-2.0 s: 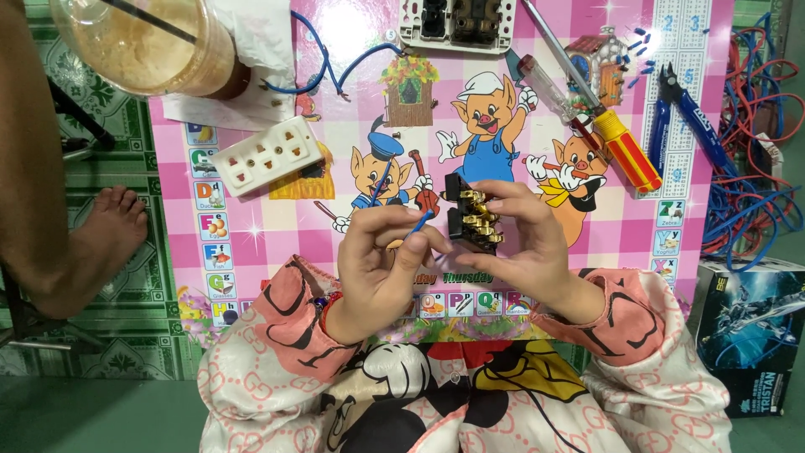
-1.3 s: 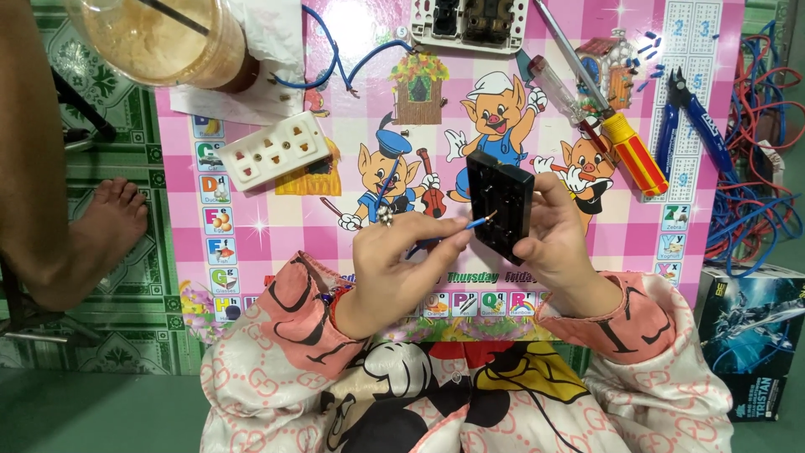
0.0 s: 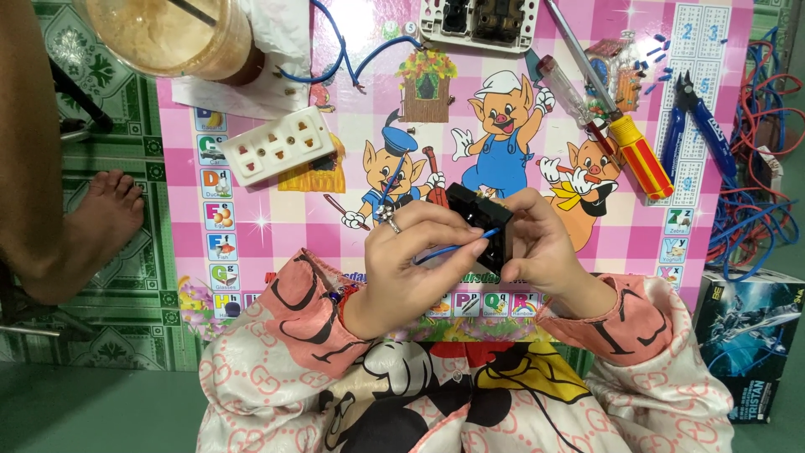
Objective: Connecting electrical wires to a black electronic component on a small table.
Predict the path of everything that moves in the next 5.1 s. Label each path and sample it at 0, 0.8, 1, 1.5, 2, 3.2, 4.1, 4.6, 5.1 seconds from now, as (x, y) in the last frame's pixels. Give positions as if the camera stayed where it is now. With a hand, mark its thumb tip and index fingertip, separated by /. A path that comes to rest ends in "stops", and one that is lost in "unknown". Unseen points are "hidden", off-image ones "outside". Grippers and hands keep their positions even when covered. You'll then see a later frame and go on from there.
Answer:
black socket base with brass contacts: (482, 226) (502, 214) (503, 213) (497, 214) (496, 209) (486, 216) (483, 226) stops
short blue wire: (428, 255) (440, 230) hidden hidden hidden (437, 266) (436, 272) (435, 258) (453, 260)
left hand: (480, 239)/(478, 234) (477, 223)/(483, 218) (478, 223)/(481, 219) (472, 217)/(478, 213) (472, 208)/(471, 217) (472, 199)/(474, 198) (477, 206)/(485, 160) (475, 211)/(482, 164) (474, 214)/(486, 172)
right hand: (505, 277)/(503, 215) (466, 262)/(521, 218) (467, 254)/(524, 216) (473, 244)/(520, 219) (457, 242)/(512, 212) (487, 206)/(489, 198) (485, 190)/(489, 192) (491, 201)/(490, 195) (517, 189)/(512, 196)

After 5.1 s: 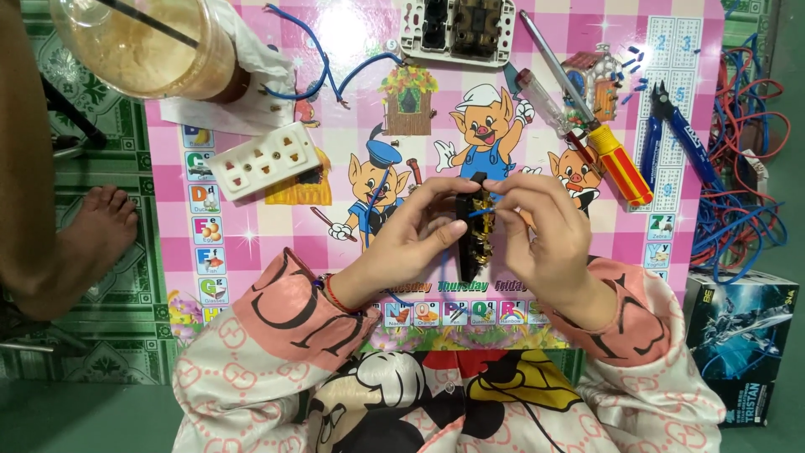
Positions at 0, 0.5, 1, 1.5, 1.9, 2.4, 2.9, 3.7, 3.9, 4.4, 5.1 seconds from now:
short blue wire: (443, 267) (451, 270) (452, 273) (455, 277) (455, 277) (490, 269) (481, 277) (484, 270) (488, 272) (496, 280) (495, 287)
left hand: (462, 222)/(472, 182) (466, 227)/(474, 176) (469, 224)/(460, 174) (471, 237)/(468, 177) (469, 228)/(458, 185) (470, 233)/(469, 199) (470, 237)/(468, 202) (453, 226)/(453, 212) (451, 230)/(452, 217) (443, 218)/(440, 177) (436, 216)/(443, 191)
right hand: (501, 197)/(497, 204) (481, 200)/(481, 202) (476, 184)/(478, 186) (479, 187)/(479, 184) (483, 184)/(476, 186) (495, 189)/(490, 191) (494, 189)/(488, 191) (524, 185)/(519, 189) (524, 170)/(544, 158) (508, 206)/(501, 169) (507, 214)/(500, 177)

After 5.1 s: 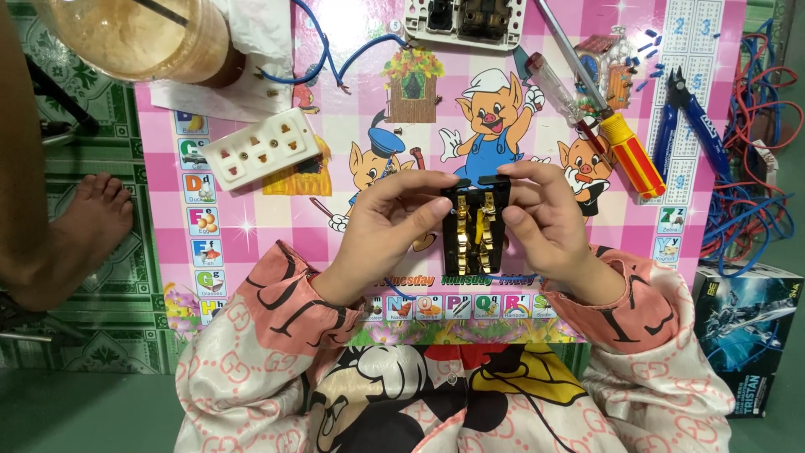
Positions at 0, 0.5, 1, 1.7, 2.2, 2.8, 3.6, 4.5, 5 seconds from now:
black socket base with brass contacts: (474, 226) (475, 232) (488, 227) (499, 248) (488, 255) (477, 254) (506, 241) (504, 236) (499, 240)
short blue wire: (501, 282) (498, 290) (475, 188) (487, 221) (458, 127) (452, 143) (415, 161) (444, 166) (437, 158)
left hand: (441, 208)/(449, 181) (443, 206)/(449, 180) (455, 213)/(458, 158) (461, 235)/(469, 188) (447, 218)/(451, 201) (435, 212)/(417, 133) (435, 196)/(449, 202) (447, 215)/(461, 224) (443, 209)/(456, 217)
right hand: (514, 206)/(508, 167) (510, 199)/(498, 163) (519, 184)/(496, 151) (532, 203)/(511, 170) (525, 222)/(506, 184) (506, 224)/(492, 187) (516, 206)/(480, 195) (517, 200)/(482, 187) (511, 205)/(475, 189)

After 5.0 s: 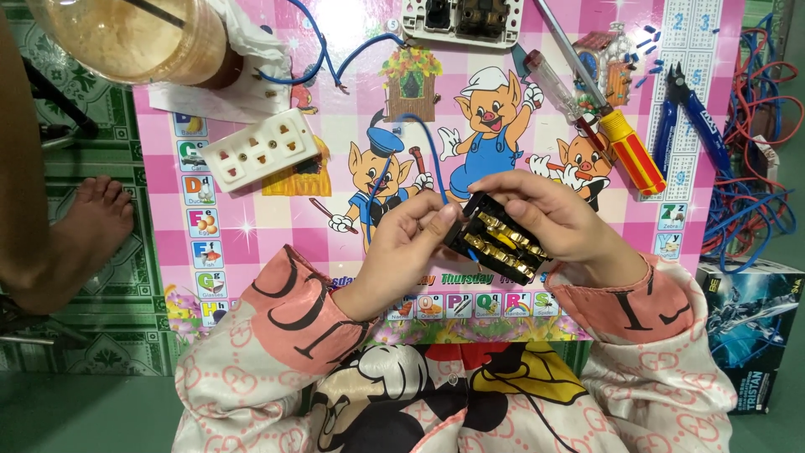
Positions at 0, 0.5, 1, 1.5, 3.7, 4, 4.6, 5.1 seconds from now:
black socket base with brass contacts: (498, 239) (510, 235) (507, 234) (508, 222) (514, 203) (514, 201) (506, 208) (495, 210)
short blue wire: (435, 157) (430, 148) (428, 162) (426, 169) (352, 187) (355, 192) (359, 207) (362, 231)
left hand: (442, 209)/(455, 217) (449, 220)/(458, 224) (444, 216)/(460, 227) (454, 221)/(459, 206) (430, 221)/(431, 197) (433, 222)/(432, 199) (444, 233)/(438, 209) (455, 245)/(438, 231)
right hand: (509, 204)/(474, 189) (520, 197)/(486, 182) (515, 198)/(483, 182) (530, 179)/(483, 167) (608, 397)/(619, 419) (528, 285)/(535, 284) (474, 236)/(485, 224) (487, 235)/(500, 220)

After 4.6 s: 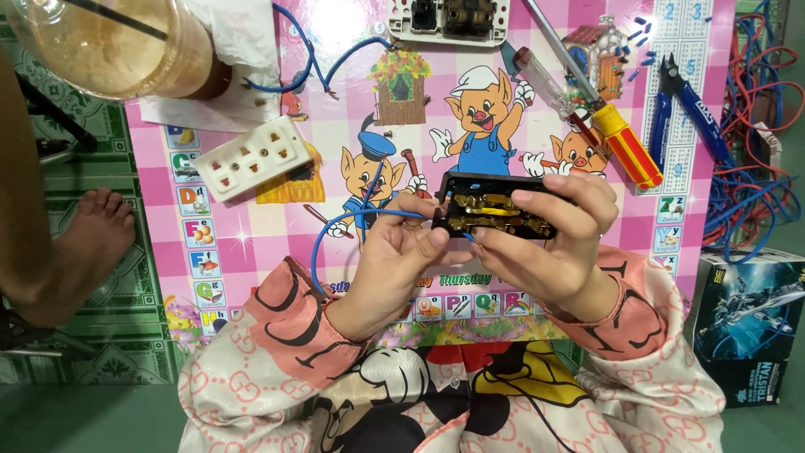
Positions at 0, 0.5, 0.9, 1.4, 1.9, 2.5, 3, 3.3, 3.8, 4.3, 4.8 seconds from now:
black socket base with brass contacts: (501, 209) (489, 212) (490, 209) (491, 207) (492, 223) (492, 225) (485, 235) (475, 257) (466, 269) (470, 266) (472, 271)
short blue wire: (352, 213) (356, 236) (363, 242) (362, 241) (351, 228) (353, 230) (359, 237) (370, 223) (368, 196) (364, 194) (367, 189)
left hand: (439, 236)/(432, 212) (449, 248)/(433, 234) (449, 255)/(436, 230) (447, 250)/(433, 228) (445, 247)/(435, 224) (447, 247)/(439, 227) (451, 256)/(443, 233) (452, 250)/(452, 236) (458, 244)/(460, 238) stops
right hand: (469, 239)/(479, 226) (482, 238)/(494, 222) (486, 244)/(489, 225) (488, 238)/(492, 226) (486, 251)/(496, 220) (494, 254)/(498, 244) (493, 254)/(502, 233) (493, 260)/(480, 238) (487, 274)/(476, 261) (484, 279)/(483, 268) (487, 278)/(487, 270)

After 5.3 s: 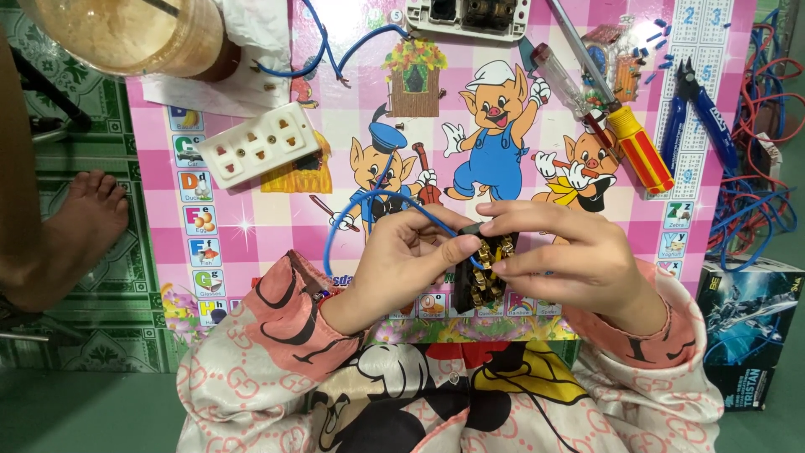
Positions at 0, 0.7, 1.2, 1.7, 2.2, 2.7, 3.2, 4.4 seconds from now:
black socket base with brass contacts: (481, 267) (482, 256) (477, 246) (476, 247) (473, 249) (471, 263) (471, 279) (473, 273)
short blue wire: (381, 193) (410, 127) (440, 91) (429, 110) (430, 129) (511, 146) (514, 123) (507, 129)
left hand: (469, 247)/(470, 235) (480, 260)/(471, 185) (477, 246)/(470, 175) (476, 242)/(467, 174) (479, 243)/(469, 178) (479, 254)/(479, 196) (479, 260)/(485, 203) (482, 263)/(491, 202)
right hand: (505, 286)/(502, 273) (497, 250)/(501, 258) (490, 244)/(492, 246) (489, 243)/(493, 242) (494, 239)/(493, 239) (497, 255)/(498, 247) (493, 273)/(492, 253) (496, 264)/(497, 239)

